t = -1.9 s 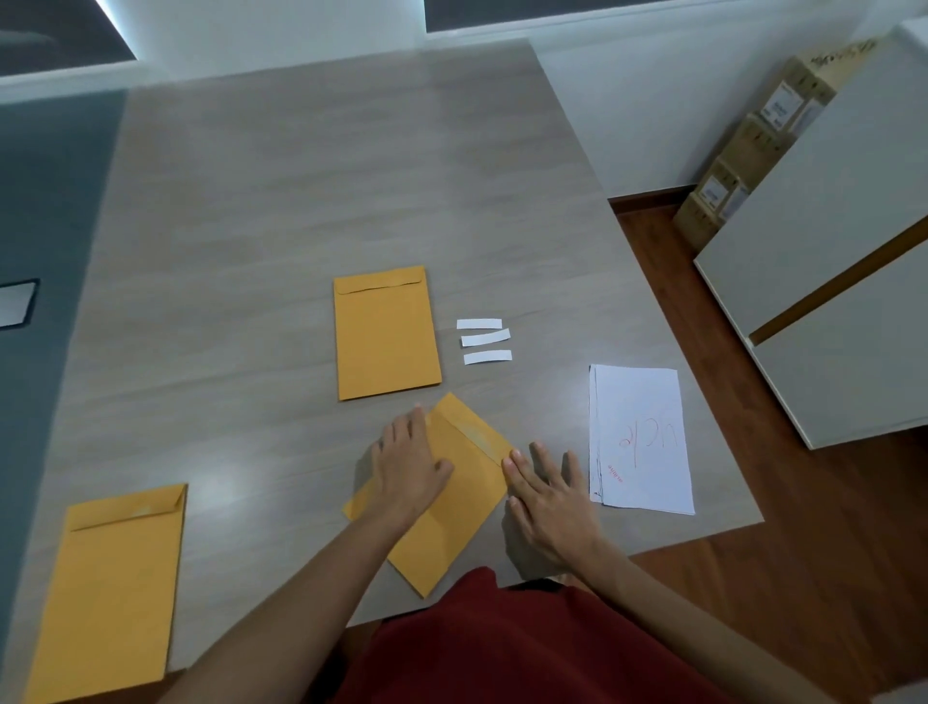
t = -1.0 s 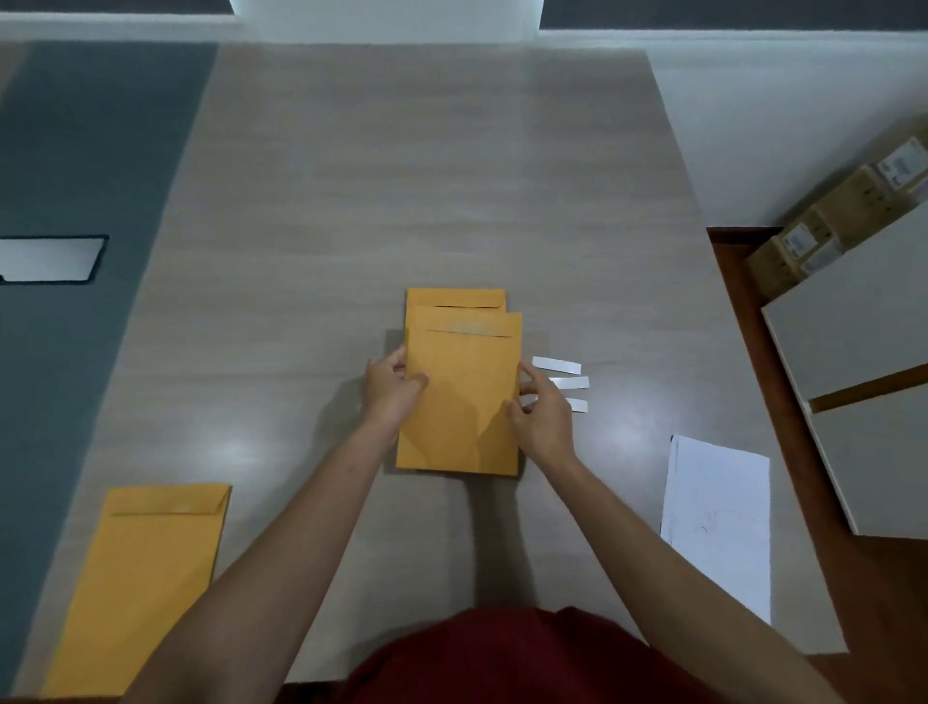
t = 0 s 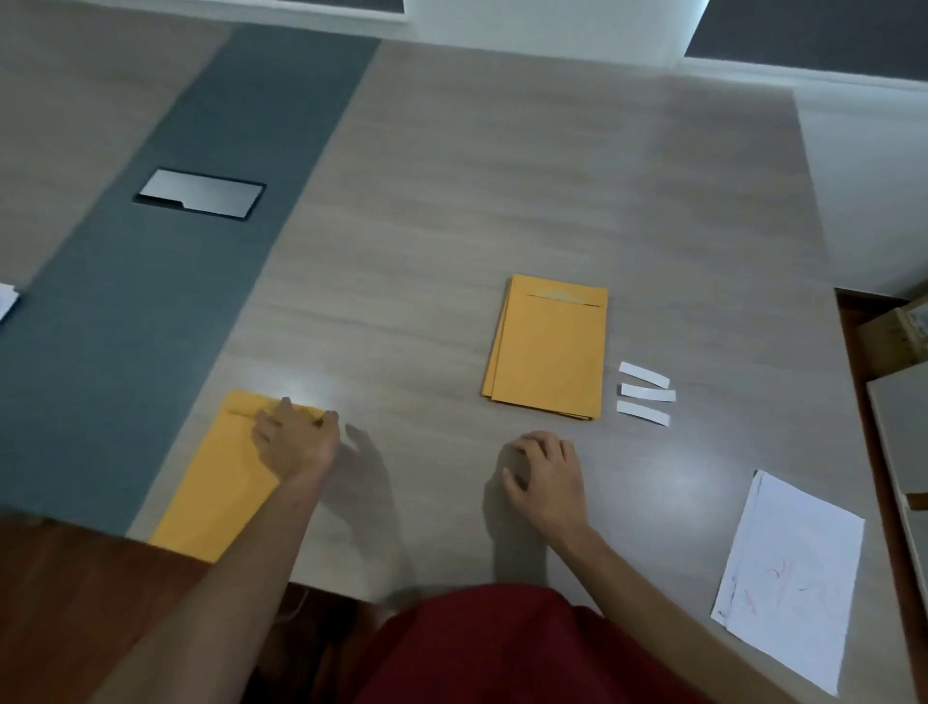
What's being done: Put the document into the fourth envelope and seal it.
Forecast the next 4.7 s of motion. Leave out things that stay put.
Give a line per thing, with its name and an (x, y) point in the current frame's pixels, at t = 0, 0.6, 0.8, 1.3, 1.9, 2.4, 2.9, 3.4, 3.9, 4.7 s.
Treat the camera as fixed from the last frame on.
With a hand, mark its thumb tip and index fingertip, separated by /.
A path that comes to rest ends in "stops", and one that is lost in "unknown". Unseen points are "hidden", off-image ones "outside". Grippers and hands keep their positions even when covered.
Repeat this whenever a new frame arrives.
yellow envelope: (239, 476) (382, 476) (455, 495) (530, 510) (546, 516) (560, 508) (560, 508) (560, 508) (560, 508) (551, 517)
white document sheets with red writing: (792, 578) (792, 578) (792, 578) (792, 578) (778, 564) (757, 571) (752, 581) (789, 552) (780, 562) (712, 505)
left hand: (328, 415)/(284, 404) (451, 516)/(435, 463) (499, 555)/(499, 495) (551, 578)/(567, 520) (689, 560)/(686, 522) (783, 564)/(782, 488) (787, 578)/(772, 532) (814, 558)/(776, 512) (734, 554)/(754, 543) (634, 533)/(563, 463)
right hand: (509, 468)/(519, 444) (511, 501)/(522, 484) (526, 519)/(545, 501) (629, 552)/(642, 530) (773, 605)/(828, 612) (802, 656)/(847, 658) (795, 667)/(845, 636) (880, 634)/(888, 635) (856, 623)/(879, 626) (779, 551)/(789, 542)

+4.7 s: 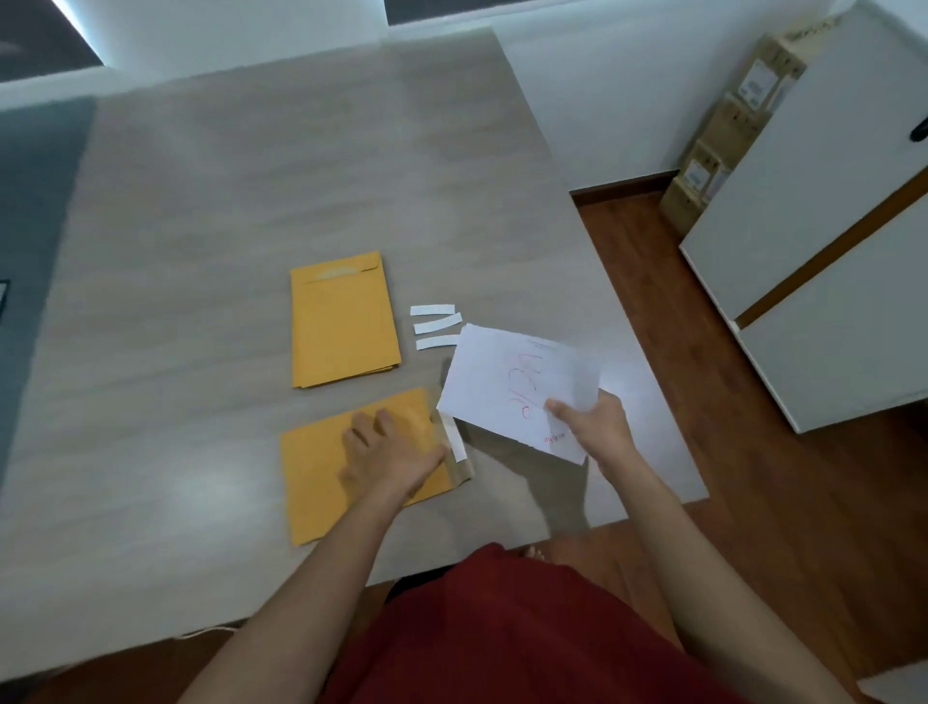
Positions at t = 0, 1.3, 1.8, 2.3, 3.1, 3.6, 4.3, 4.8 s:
yellow envelope: (365, 463) (354, 458) (356, 460) (354, 468) (365, 474) (364, 472) (373, 466) (386, 462)
white document sheets with red writing: (519, 392) (468, 437) (458, 443) (454, 443) (461, 452) (459, 459) (464, 453) hidden
left hand: (450, 444)/(383, 415) (412, 512)/(403, 397) (416, 513)/(411, 396) (415, 520)/(406, 401) (429, 522)/(421, 405) (431, 523)/(429, 406) (439, 528)/(444, 407) (455, 512)/(458, 396)
right hand: (549, 402)/(560, 392) (475, 430)/(481, 419) (454, 434)/(456, 431) (465, 438)/(459, 441) (451, 454)/(453, 456) (462, 458)/(462, 461) (463, 449)/(461, 448) (472, 445)/(454, 448)

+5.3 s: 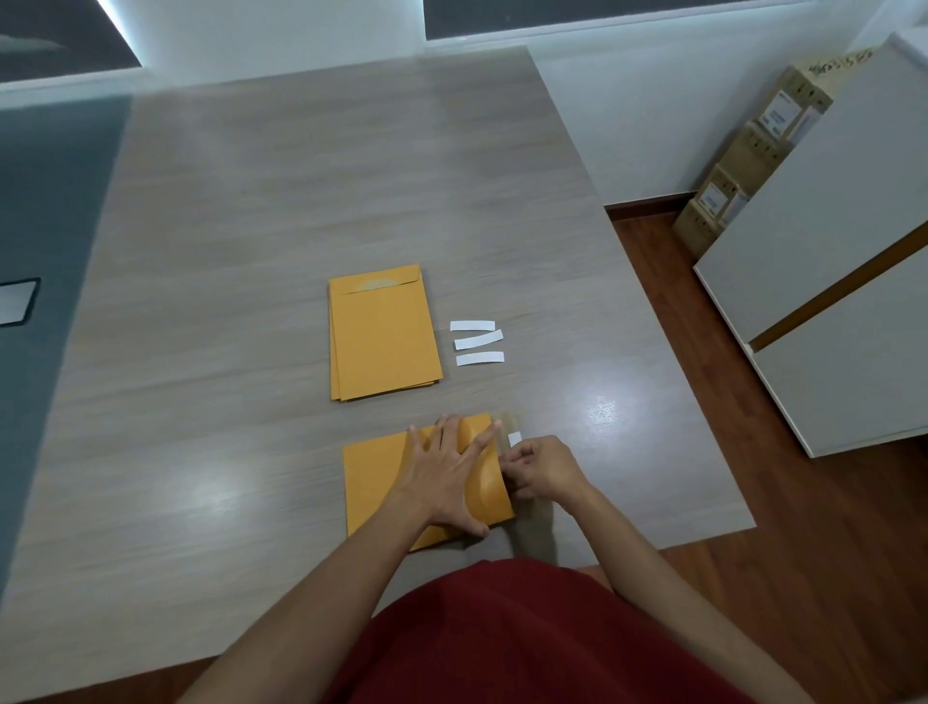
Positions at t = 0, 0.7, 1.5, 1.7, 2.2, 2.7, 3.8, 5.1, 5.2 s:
yellow envelope: (426, 483) (424, 480) (425, 480) (425, 480) (403, 502) (391, 489) (424, 498) stops
white adhesive backing strip: (516, 440) (518, 463) (517, 462) (517, 462) (493, 383) (467, 301) stops
left hand: (489, 531)/(494, 418) (492, 507)/(490, 418) (492, 507)/(491, 419) (493, 507)/(492, 420) (474, 473)/(426, 409) (461, 467)/(417, 403) (427, 457)/(433, 415) (418, 466)/(421, 418) (417, 465)/(420, 417)
right hand: (503, 468)/(504, 469) (506, 453)/(512, 431) (515, 437)/(515, 432) (519, 431)/(516, 431) (517, 377)/(518, 368) (495, 309)/(505, 294) (447, 461)/(455, 419) (448, 471)/(449, 435) (440, 466)/(441, 434)

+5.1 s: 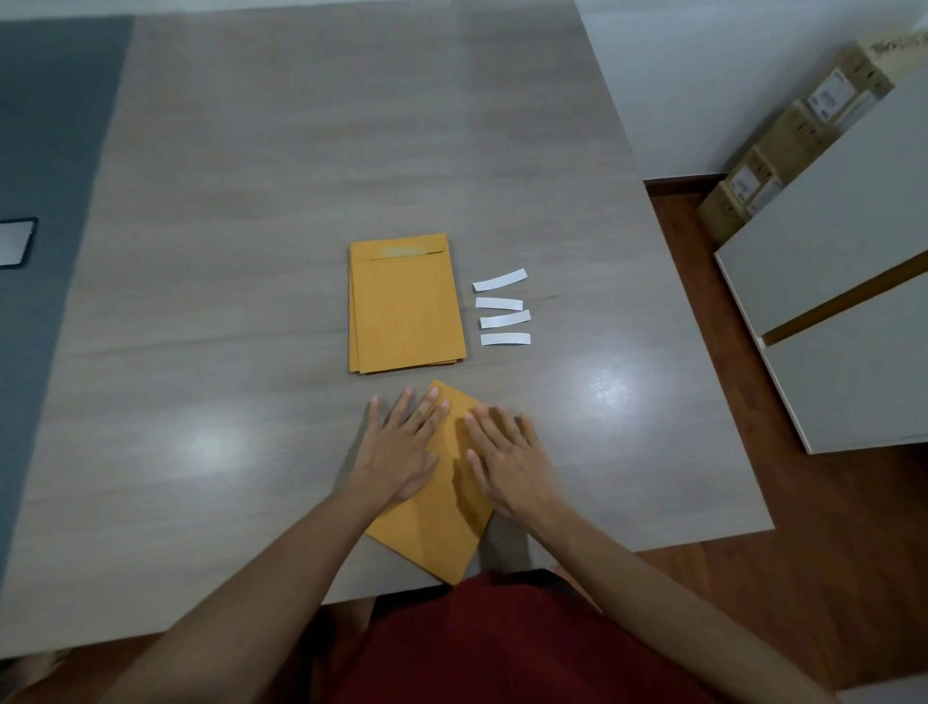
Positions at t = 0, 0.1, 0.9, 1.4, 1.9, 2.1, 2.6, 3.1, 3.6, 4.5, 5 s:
yellow envelope: (442, 480) (441, 481) (456, 496) (433, 412) (400, 307) (402, 309) (370, 340) (375, 336) (382, 363) (344, 347) (348, 347)
stack of yellow envelopes: hidden hidden hidden hidden hidden hidden (384, 330) (376, 326) (382, 353) (343, 342) (348, 343)
left hand: (438, 446)/(443, 397) (436, 445)/(442, 396) (438, 456)/(411, 417) (392, 372)/(384, 369) (380, 298)/(340, 297) (388, 312)/(350, 313) (352, 352)/(338, 337) (352, 358)/(337, 336) (321, 359)/(337, 363) (327, 335)/(320, 322) (334, 328)/(327, 324)
right hand: (469, 454)/(471, 417) (462, 448)/(462, 414) (506, 481)/(514, 433) (471, 416)/(485, 362) (432, 319)/(454, 297) (415, 343)/(437, 323) (394, 332)/(425, 310) (392, 332)/(406, 309) (411, 378)/(410, 366) (356, 338)/(372, 330) (357, 335)/(379, 331)

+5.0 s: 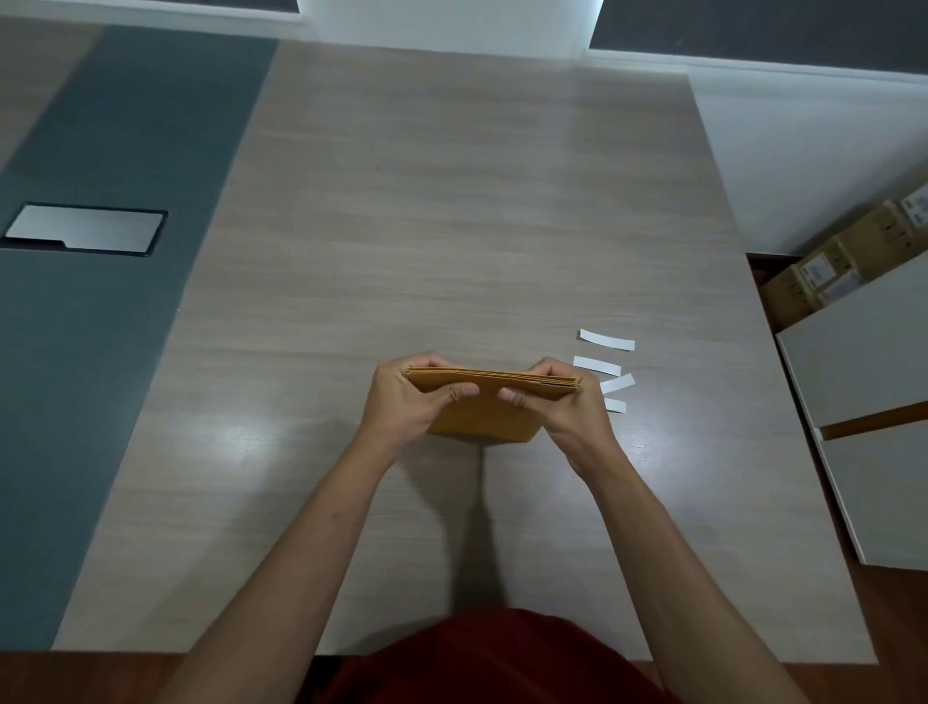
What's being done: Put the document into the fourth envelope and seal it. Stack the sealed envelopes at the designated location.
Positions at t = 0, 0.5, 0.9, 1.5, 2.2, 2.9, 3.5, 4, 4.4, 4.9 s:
yellow envelope: (487, 404) (490, 401) (485, 413) (512, 400) outside outside outside outside outside outside
stack of yellow envelopes: (487, 399) (490, 398) (486, 405) (513, 391) outside outside outside outside outside outside
left hand: (481, 384)/(467, 376) (482, 381)/(466, 374) (423, 397)/(455, 399) (487, 415)/(480, 386) outside outside outside outside outside outside
right hand: (501, 394)/(515, 391) (517, 385)/(524, 374) (513, 422)/(515, 399) (524, 416)/(543, 394) outside outside outside outside outside outside

